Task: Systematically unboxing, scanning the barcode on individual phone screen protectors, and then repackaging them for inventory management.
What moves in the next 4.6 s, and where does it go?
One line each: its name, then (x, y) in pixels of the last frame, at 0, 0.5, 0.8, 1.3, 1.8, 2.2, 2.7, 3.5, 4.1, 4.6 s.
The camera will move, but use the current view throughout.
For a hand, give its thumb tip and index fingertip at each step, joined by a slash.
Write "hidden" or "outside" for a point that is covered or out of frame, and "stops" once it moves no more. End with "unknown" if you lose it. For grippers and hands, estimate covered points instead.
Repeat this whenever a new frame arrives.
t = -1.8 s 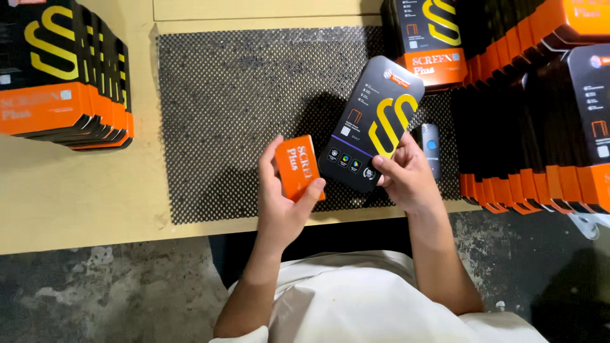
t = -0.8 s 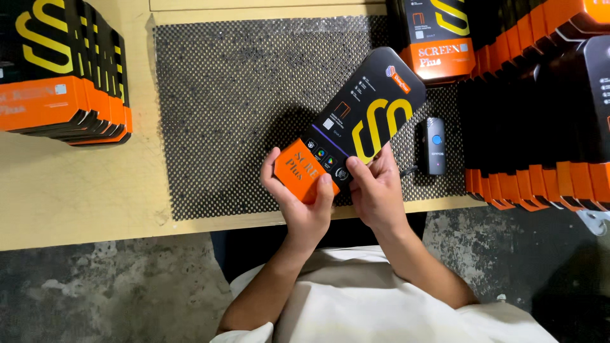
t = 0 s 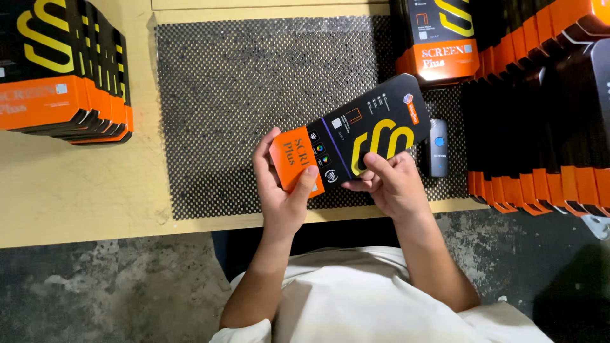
black tin case with yellow logo: (360, 131) (354, 131) (356, 131) (371, 127) (373, 128) (378, 126) (358, 136) (345, 134) (324, 130) (326, 129)
orange Screen Plus sleeve: (295, 163) (290, 159) (293, 159) (307, 154) (308, 151) (241, 157) (251, 159) stops
left hand: (314, 167)/(275, 133) (309, 165)/(266, 132) (306, 163)/(265, 134) (318, 167)/(277, 124) (308, 159)/(308, 179) (242, 161)/(220, 185) (350, 216)/(317, 141) (309, 165)/(307, 128) (276, 158)/(271, 129) (287, 156)/(276, 124)
right hand: (364, 155)/(375, 178) (354, 150)/(375, 169) (359, 152)/(376, 173) (375, 146)/(392, 172) (375, 144)/(387, 170) (385, 150)/(390, 159) (369, 143)/(362, 141) (372, 139)/(379, 106) (343, 200)/(367, 127) (344, 198)/(364, 128)

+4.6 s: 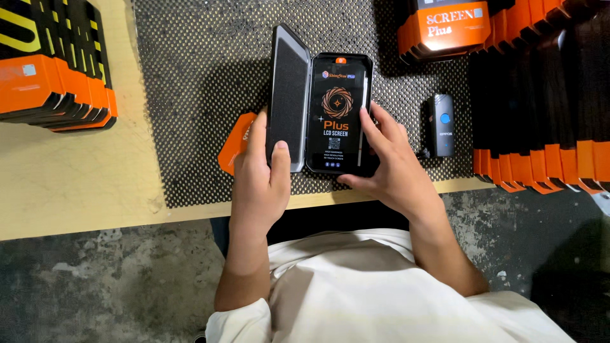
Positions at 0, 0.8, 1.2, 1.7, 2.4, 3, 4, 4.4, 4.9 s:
black tin case with yellow logo: (322, 110) (340, 109) (341, 110) (334, 109) (332, 111) (331, 105) (332, 107) (326, 108) (333, 108)
left hand: (280, 140)/(268, 106) (337, 162)/(309, 98) (342, 167)/(312, 98) (303, 155)/(294, 96) (321, 152)/(297, 100) (309, 172)/(295, 125) (313, 177)/(303, 143) (293, 172)/(290, 173) (309, 176)/(299, 138)
right hand: (343, 183)/(363, 107) (342, 178)/(361, 110) (341, 177)/(361, 110) (339, 179)/(360, 111) (337, 179)/(356, 118) (349, 144)/(331, 144) (360, 141)/(369, 94) (347, 177)/(366, 113) (341, 174)/(362, 119)

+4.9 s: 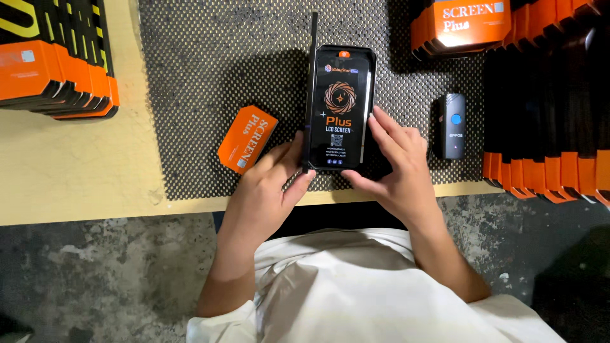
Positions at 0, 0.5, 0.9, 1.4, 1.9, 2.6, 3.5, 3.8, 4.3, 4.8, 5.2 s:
black tin case with yellow logo: (338, 105) (340, 106) (342, 102) (343, 109) (343, 108) (356, 102) (404, 134) (409, 124) (399, 130) (387, 142) (409, 138)
orange Screen Plus sleeve: (248, 139) (248, 139) (248, 139) (248, 139) (248, 139) (248, 139) (249, 141) (305, 165) (326, 170) (329, 176) (361, 187)
left hand: (311, 174)/(302, 134) (321, 173)/(314, 137) (332, 178)/(328, 142) (326, 171)/(327, 154) (320, 168)/(319, 161) (336, 156)/(318, 126) (259, 179)/(252, 94) (319, 203)/(299, 114) (349, 195)/(313, 120) (353, 195)/(331, 128) (344, 178)/(338, 126)
right hand: (345, 172)/(368, 118) (345, 174)/(369, 122) (347, 177)/(380, 112) (349, 175)/(365, 126) (349, 171)/(363, 128) (367, 167)/(387, 123) (421, 152)/(416, 159) (424, 149)/(426, 132) (404, 156)/(405, 137) (383, 161)/(389, 147) (415, 154)/(420, 155)

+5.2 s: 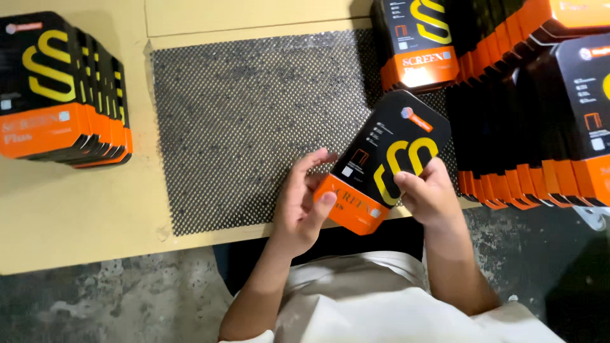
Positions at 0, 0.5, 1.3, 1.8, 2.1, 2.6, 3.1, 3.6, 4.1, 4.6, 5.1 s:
black tin case with yellow logo: (386, 160) (426, 59) (425, 26) (421, 35) stops
orange Screen Plus sleeve: (349, 205) (407, 127) (410, 64) (434, 64) stops
black tin case with yellow logo: (36, 84) (36, 84) (36, 84) (42, 83) (198, 127) (363, 154) (364, 159) (337, 154) (324, 152) (319, 151) (318, 145)
orange Screen Plus sleeve: (38, 130) (38, 130) (38, 130) (64, 126) (188, 181) (301, 205) (244, 178) (201, 178) stops
left hand: (333, 198)/(325, 154) (407, 154)/(379, 102) (89, 153)/(88, 154) (94, 121)/(25, 100) (223, 179)/(178, 142) (326, 219)/(313, 171) (261, 200)/(263, 155) (359, 212)/(334, 157) (357, 196)/(332, 161) (347, 186)/(329, 156) (280, 183)/(260, 140)
right hand: (395, 175)/(400, 176) (376, 128)/(443, 45) (395, 60)/(439, 15) (366, 170)/(366, 148) (360, 207)/(348, 194) (381, 161)/(384, 165) (378, 153)/(371, 140) (347, 155)/(344, 143) (352, 161)/(361, 124) (343, 168)/(361, 120) (345, 169)/(351, 132)

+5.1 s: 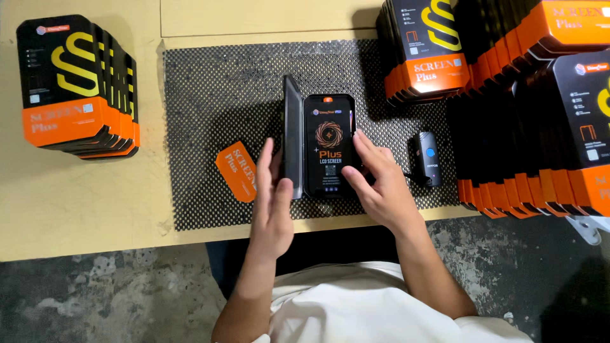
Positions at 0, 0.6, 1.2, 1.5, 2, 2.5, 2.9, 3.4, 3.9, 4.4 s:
black tin case with yellow logo: (322, 145) (321, 142) (301, 142) (296, 146) (294, 147) (287, 143) stops
phone LCD screen: (330, 146) (330, 146) (330, 146) (323, 146) (323, 147) (338, 144) (348, 180) (340, 170) (327, 124) (314, 113)
printed clear protective film: (330, 146) (330, 146) (330, 146) (323, 146) (323, 147) (338, 144) (348, 180) (339, 183) (357, 252) (337, 238)
left hand: (284, 178)/(266, 137) (292, 179)/(277, 138) (277, 184)/(258, 163) (334, 205)/(320, 170) (336, 199)/(316, 172) (315, 217)/(308, 215) (342, 234)/(351, 227) (345, 231)/(347, 224) (340, 197)/(333, 199) (323, 180)/(333, 183)
right hand: (347, 171)/(354, 135) (343, 171)/(353, 134) (345, 169)/(353, 134) (345, 136)/(345, 117) (335, 97)/(342, 104) (365, 97)/(358, 91) (376, 127)/(363, 123) (336, 178)/(344, 180) (372, 306)/(387, 312) (351, 299)/(350, 303)

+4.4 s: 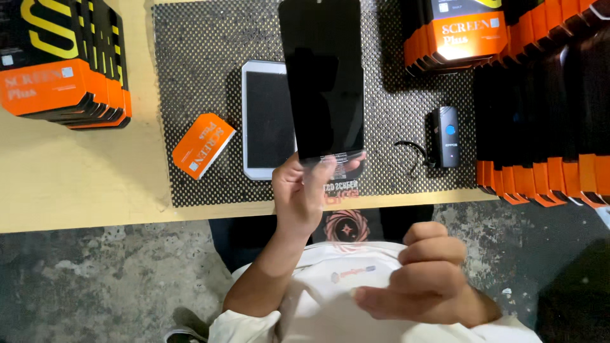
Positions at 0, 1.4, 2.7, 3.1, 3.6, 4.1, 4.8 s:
phone LCD screen: (324, 80) (337, 104) (358, 132) (361, 147) (355, 147) (380, 150) (328, 127)
printed clear protective film: (346, 224) (350, 220) (358, 132) (361, 147) (355, 147) (380, 150) hidden
left hand: (331, 158)/(342, 161) (328, 176)/(324, 182) (339, 196)/(342, 189) (344, 212)/(343, 207) (335, 209)/(335, 205) (356, 211)/(356, 200) (345, 183)/(349, 134)
right hand: (359, 289)/(358, 295) (367, 279)/(372, 275) (373, 217)/(346, 198) (388, 197)/(358, 169) (500, 121)/(550, 82) (366, 208)/(367, 177) (328, 216)/(346, 155)

